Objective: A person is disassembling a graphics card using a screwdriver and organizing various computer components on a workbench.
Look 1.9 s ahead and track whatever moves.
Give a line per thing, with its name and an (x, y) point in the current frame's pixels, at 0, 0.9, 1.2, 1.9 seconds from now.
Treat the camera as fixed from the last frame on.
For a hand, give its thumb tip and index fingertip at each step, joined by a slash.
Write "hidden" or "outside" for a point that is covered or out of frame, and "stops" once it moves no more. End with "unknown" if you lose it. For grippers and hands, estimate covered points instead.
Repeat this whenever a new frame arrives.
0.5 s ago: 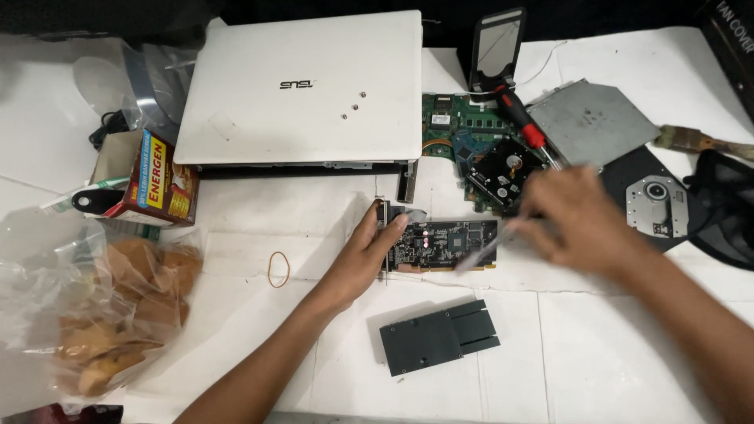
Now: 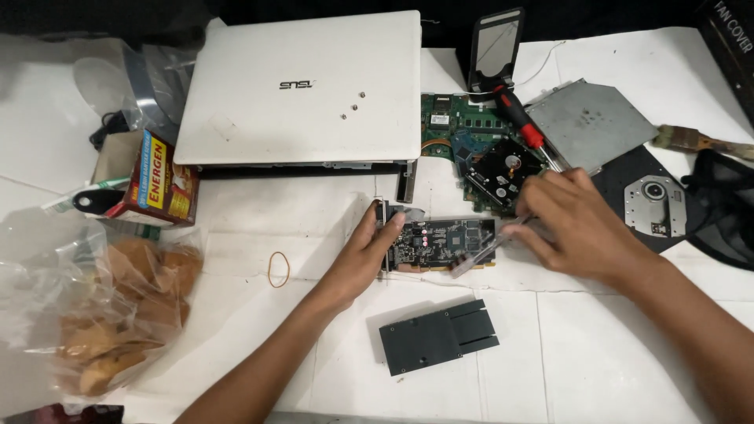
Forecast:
black graphics card: (438, 245) (423, 204) stops
clear-handled toothbrush: (496, 243) (466, 246) (470, 236) (479, 221)
left hand: (398, 216)/(385, 196) (411, 250)/(425, 229) (401, 237)/(427, 224) (387, 227)/(427, 224)
right hand: (513, 228)/(528, 213) (524, 256)/(483, 230) (525, 250)/(484, 225) (523, 246)/(481, 227)

